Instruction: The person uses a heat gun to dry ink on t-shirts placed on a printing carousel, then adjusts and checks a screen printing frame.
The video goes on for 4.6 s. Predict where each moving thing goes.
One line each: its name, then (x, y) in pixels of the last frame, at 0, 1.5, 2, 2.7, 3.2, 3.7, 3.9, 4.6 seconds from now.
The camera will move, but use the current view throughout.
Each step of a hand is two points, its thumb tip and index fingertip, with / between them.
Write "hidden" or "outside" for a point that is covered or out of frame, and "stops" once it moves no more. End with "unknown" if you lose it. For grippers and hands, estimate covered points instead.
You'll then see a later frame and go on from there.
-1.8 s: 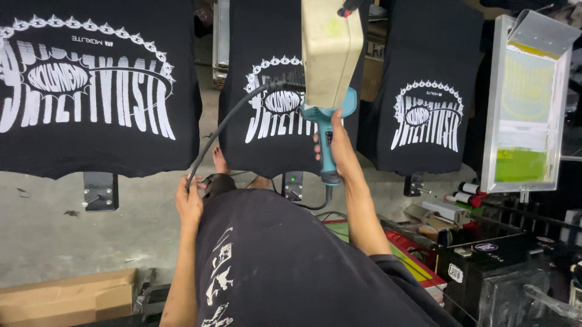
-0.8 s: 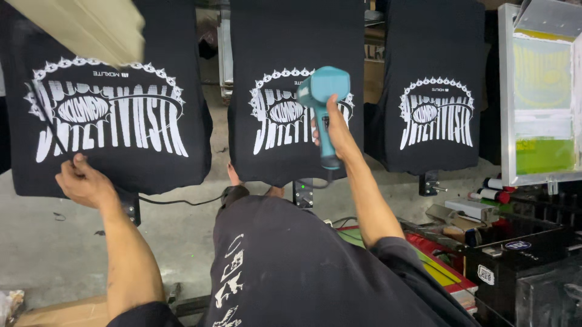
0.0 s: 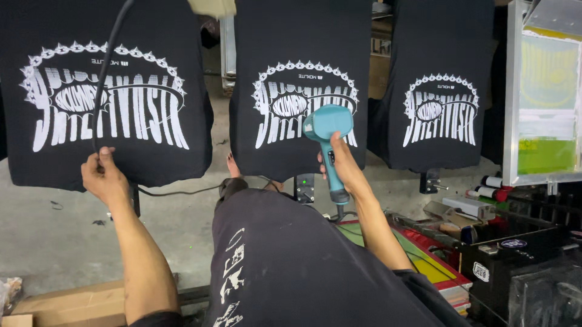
teal heat gun: (328, 134) (313, 129) (312, 134) (306, 94) (298, 95) (299, 101) (300, 103) (295, 128)
black power cord: (100, 86) (160, 104) (165, 104) (170, 103) (181, 112) (176, 101) stops
beige power socket box: (213, 5) (270, 25) (276, 24) (277, 10) (302, 22) (285, 13) (289, 18) (293, 22)
left hand: (103, 149)/(111, 151) (138, 165)/(140, 164) (145, 165)/(147, 164) (146, 166)/(147, 164) (146, 168)/(147, 166) stops
right hand: (335, 132)/(317, 138) (325, 120)/(305, 145) (318, 128)/(302, 149) (318, 87)/(294, 111) (313, 77)/(285, 96) (311, 95)/(288, 119) (307, 97)/(291, 119) (306, 123)/(291, 148)

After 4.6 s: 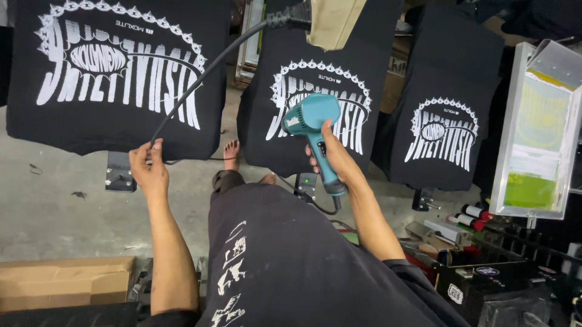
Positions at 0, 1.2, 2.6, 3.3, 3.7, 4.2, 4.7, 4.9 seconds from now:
teal heat gun: (315, 124) (308, 122) (310, 95) (327, 86) (329, 102) (338, 101) (345, 109) (343, 109)
beige power socket box: (335, 20) (323, 18) (325, 23) (325, 26) (312, 24) (306, 25) (300, 26) (294, 24)
right hand: (328, 121)/(306, 144) (315, 118)/(298, 134) (318, 88)/(299, 110) (336, 76)/(314, 95) (339, 97)/(316, 118) (351, 95)/(325, 115) (361, 103)/(328, 128) (359, 103)/(328, 123)

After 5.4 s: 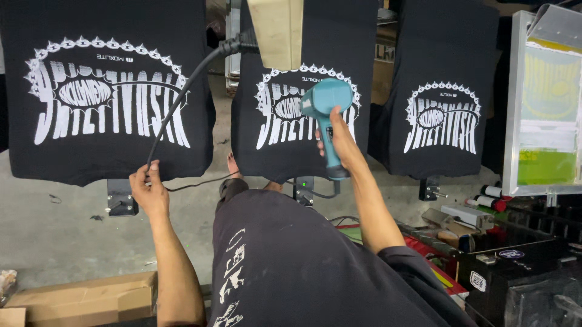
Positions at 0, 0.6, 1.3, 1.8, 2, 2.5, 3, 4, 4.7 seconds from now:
teal heat gun: (327, 110) (335, 107) (360, 82) (336, 78) (348, 77) (351, 78) (317, 80) (312, 70) (326, 72)
black power cord: (177, 100) (176, 102) (179, 108) (177, 111) (175, 110) (177, 111) (179, 113) (174, 111) (172, 106)
beige power socket box: (276, 31) (275, 28) (274, 16) (266, 21) (262, 20) (268, 24) (286, 16) (267, 20) (245, 24)
right hand: (337, 104)/(315, 122) (346, 102)/(324, 123) (378, 78)/(342, 93) (353, 71)/(318, 95) (365, 70)/(331, 92) (368, 72)/(334, 96) (332, 60)/(302, 92) (319, 63)/(299, 82) (342, 66)/(310, 82)

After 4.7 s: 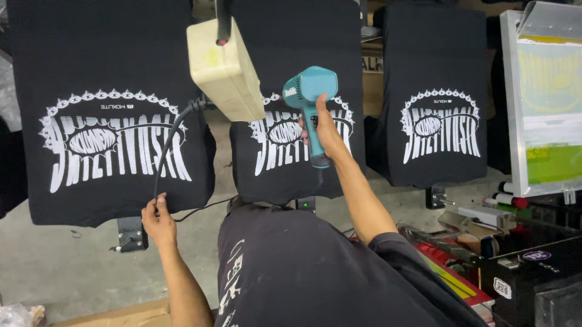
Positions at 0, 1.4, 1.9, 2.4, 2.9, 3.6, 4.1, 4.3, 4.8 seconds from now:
teal heat gun: (311, 98) (374, 107) (389, 123) (382, 113) (318, 96) (339, 153) (324, 182) (355, 200) (482, 257)
black power cord: (169, 145) (192, 143) (224, 121) (224, 121) (224, 121) (224, 121) (224, 121) (235, 133) (304, 220)
beige power socket box: (225, 69) (252, 50) (306, 20) (306, 20) (306, 20) (306, 20) (306, 20) (295, 36) (341, 162)
left hand: (161, 197)/(163, 196) (189, 194)/(175, 193) (269, 183)/(265, 177) (282, 146)/(257, 121) (289, 173)/(275, 144) (277, 197)/(282, 188) (222, 166)/(188, 142) (233, 191)/(227, 184) (315, 239)/(311, 238)
right hand: (323, 92)/(298, 108) (387, 103)/(356, 119) (403, 120)/(369, 133) (395, 111)/(363, 123) (325, 90)/(302, 106) (358, 149)/(330, 165) (343, 186)/(313, 209) (382, 211)/(339, 226) (513, 281)/(456, 264)

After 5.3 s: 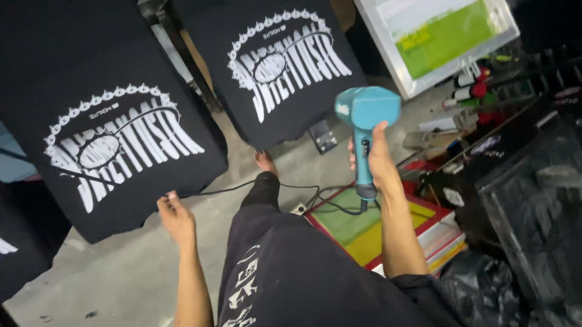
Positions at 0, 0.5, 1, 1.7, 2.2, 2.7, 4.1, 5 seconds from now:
teal heat gun: (366, 121) (362, 57) (332, 29) (313, 36) (327, 68) (332, 77) (316, 66) (300, 41)
black power cord: (118, 184) (148, 184) (181, 184) stops
left hand: (170, 196)/(171, 198) (247, 132)/(216, 124) (277, 144)/(228, 129) (260, 151)/(210, 140) (262, 154)/(210, 139) (263, 152)/(209, 141) (262, 153)/(210, 142) (263, 154)/(214, 140)
right hand: (387, 122)/(348, 148) (386, 41)/(356, 86) (345, 18)/(328, 53) (327, 18)/(308, 60) (340, 54)/(326, 99) (347, 65)/(332, 104) (333, 48)/(318, 96) (317, 24)/(299, 70)

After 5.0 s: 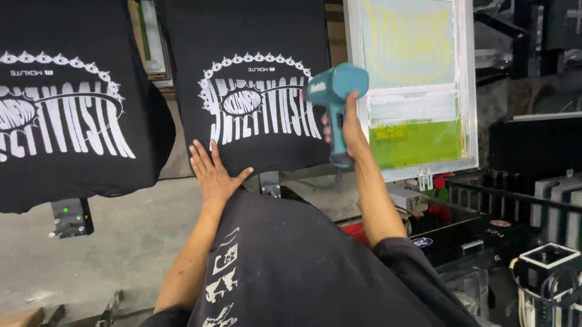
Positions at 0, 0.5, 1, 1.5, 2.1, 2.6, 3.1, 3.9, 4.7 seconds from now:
teal heat gun: (336, 96) (335, 98) (339, 133) (336, 117) (330, 87) (338, 131) (334, 129) (328, 100) (329, 135)
right hand: (358, 92)/(324, 119) (359, 90)/(323, 124) (359, 130)/(328, 159) (357, 111)/(325, 139) (352, 80)/(319, 112) (360, 129)/(330, 157) (353, 125)/(325, 153) (347, 92)/(320, 127) (346, 131)/(320, 161)

